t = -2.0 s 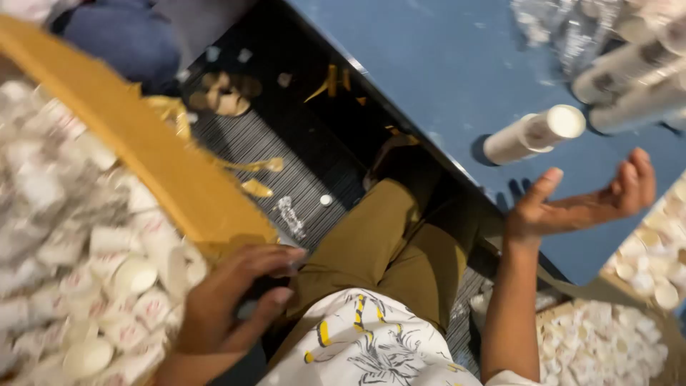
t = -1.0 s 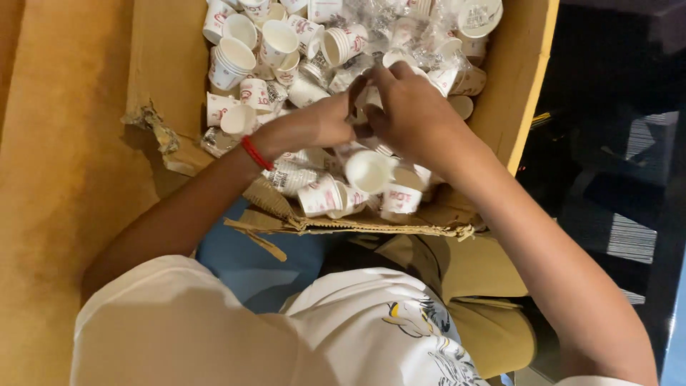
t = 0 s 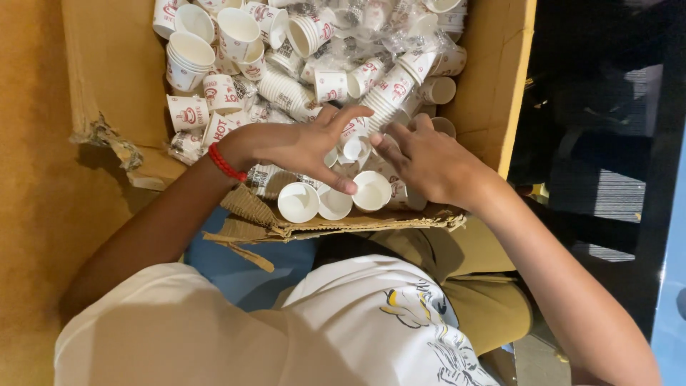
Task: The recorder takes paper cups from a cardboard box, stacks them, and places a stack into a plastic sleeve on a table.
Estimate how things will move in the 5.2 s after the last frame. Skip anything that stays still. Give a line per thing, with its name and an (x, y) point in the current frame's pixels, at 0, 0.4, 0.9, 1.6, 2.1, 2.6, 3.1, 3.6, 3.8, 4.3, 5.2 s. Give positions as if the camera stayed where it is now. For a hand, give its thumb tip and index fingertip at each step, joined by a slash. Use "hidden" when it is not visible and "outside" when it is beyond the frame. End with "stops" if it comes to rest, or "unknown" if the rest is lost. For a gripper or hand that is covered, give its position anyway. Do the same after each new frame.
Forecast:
bunch of white paper cups: (356, 150) (360, 161) (366, 158) (372, 157) (375, 158) (371, 135) (383, 94) (492, 43) outside outside outside
left hand: (350, 196)/(367, 111) (347, 208)/(380, 130) (354, 203)/(383, 143) (364, 184)/(390, 126) (369, 196)/(400, 133) (372, 184)/(401, 111) (378, 165)/(410, 59) (489, 156)/outside outside outside outside
right hand: (390, 160)/(375, 135) (361, 215)/(379, 138) (372, 196)/(392, 155) (371, 197)/(401, 149) (382, 192)/(404, 164) (398, 169)/(408, 138) (413, 130)/(419, 71) (551, 124)/(650, 11) outside outside outside

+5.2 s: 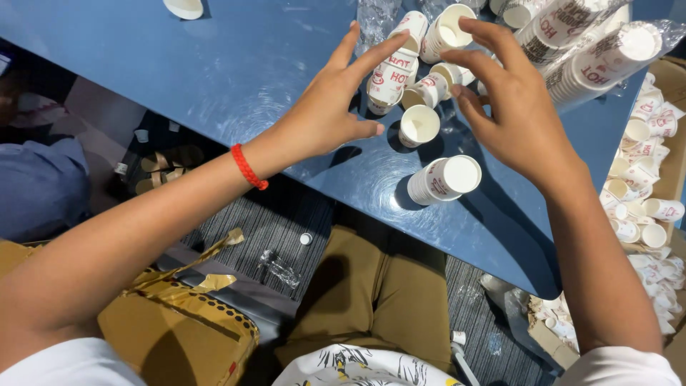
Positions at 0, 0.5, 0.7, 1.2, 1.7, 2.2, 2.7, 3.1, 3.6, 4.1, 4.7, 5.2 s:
left hand: (383, 134)/(405, 33) outside outside outside outside outside outside outside outside outside outside outside
right hand: (454, 90)/(444, 56) (382, 207)/(342, 201) (188, 374)/(116, 381) outside outside outside outside outside outside outside outside outside

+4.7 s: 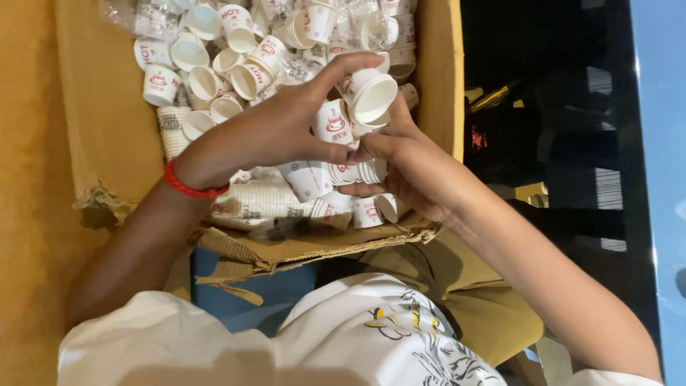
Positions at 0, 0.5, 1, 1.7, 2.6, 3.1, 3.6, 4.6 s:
bunch of nested paper cups: (343, 134) (640, 86) outside outside hidden hidden hidden hidden
left hand: (346, 164)/(380, 64) (671, 114)/(656, 54) unknown
right hand: (361, 140)/(369, 80) outside unknown

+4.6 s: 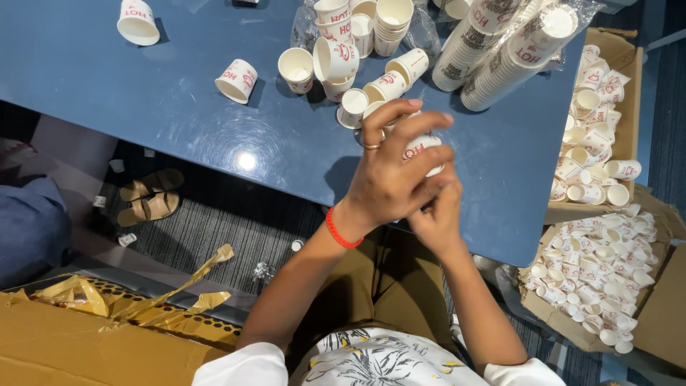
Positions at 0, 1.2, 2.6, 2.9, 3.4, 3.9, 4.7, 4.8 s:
tall stack of paper cups: (420, 166) (412, 188) (414, 185) (414, 185) (420, 190) stops
clear printed plastic sleeve: hidden hidden (303, 27) (292, 20) (367, 179) (415, 285) (397, 290) (411, 273)
left hand: (448, 164)/(440, 145) (360, 125)/(365, 89) (289, 18)/(298, 28) (279, 15)/(275, 47) (294, 230)/(306, 221) (340, 294)/(343, 269) (412, 263)/(407, 249) (413, 264)/(406, 254)
right hand: (399, 186)/(422, 147) (384, 207)/(404, 158) (382, 203)/(395, 165) (381, 204)/(394, 167) (416, 235)/(467, 173) (479, 256)/(481, 205) (419, 270)/(437, 256) (423, 270)/(436, 244)

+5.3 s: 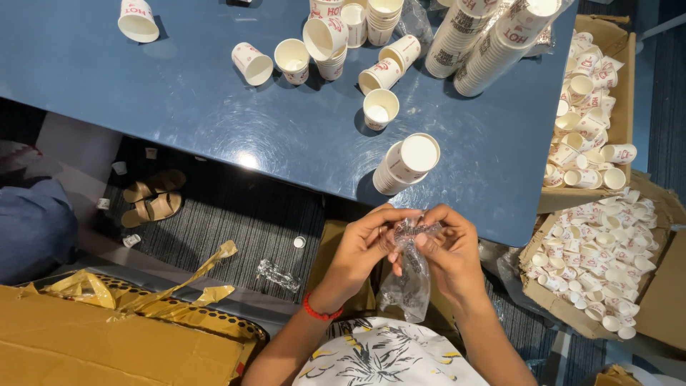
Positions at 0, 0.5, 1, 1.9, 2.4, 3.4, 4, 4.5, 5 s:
tall stack of paper cups: (406, 164) (406, 164) (406, 164) (406, 164) (406, 164) (406, 164) (423, 163) (425, 174) (423, 161)
clear printed plastic sleeve: (407, 268) (422, 270) (391, 239) (378, 281) (493, 279) (489, 144) (434, 157) (430, 170) (420, 154)
left hand: (398, 234)/(415, 220) (394, 228)/(387, 224) (386, 222)/(388, 198) (397, 218)/(383, 196) (386, 194)/(389, 192) (390, 163)/(401, 131) (393, 200)/(389, 153) (386, 212)/(387, 168) (429, 232)/(405, 213)
right hand: (418, 239)/(424, 231) (432, 226)/(436, 227) (416, 221)/(429, 208) (402, 245)/(404, 228) (457, 211)/(470, 198) (452, 167)/(453, 151) (427, 178)/(428, 168) (425, 186)/(434, 175) (423, 217)/(460, 184)

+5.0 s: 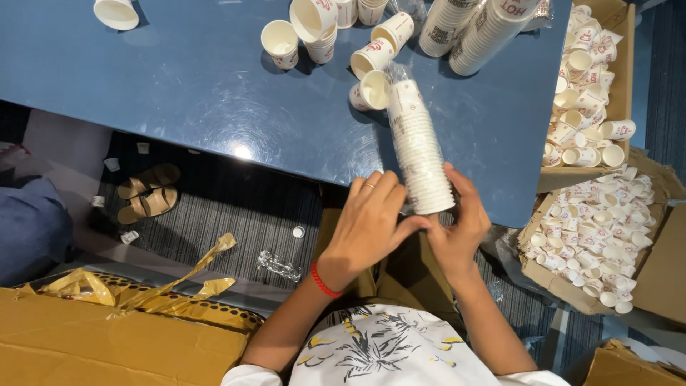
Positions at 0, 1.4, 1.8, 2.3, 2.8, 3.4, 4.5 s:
tall stack of paper cups: (418, 147) (427, 148) (436, 164) (497, 179) (479, 44) (481, 23) (481, 23)
clear printed plastic sleeve: (415, 139) (429, 149) (436, 164) (502, 181) (479, 44) (481, 23) (481, 23)
white paper cup with red print: (370, 92) (370, 92) (370, 92) (370, 92) (370, 92) (340, 101) (363, 115)
white paper cup with red print: (372, 57) (372, 57) (372, 57) (372, 57) (372, 57) (363, 61) (378, 85)
left hand: (426, 219)/(402, 201) (420, 181)/(430, 150) (440, 193)/(425, 170) (415, 178)/(415, 164) (379, 133)/(348, 83) (385, 126)/(359, 85) (382, 127)/(351, 90)
right hand: (420, 203)/(457, 169) (432, 176)/(446, 175) (434, 192)/(442, 180) (503, 196)/(606, 197) (458, 83)/(522, 22) (378, 72)/(347, 45) (373, 97)/(377, 70)

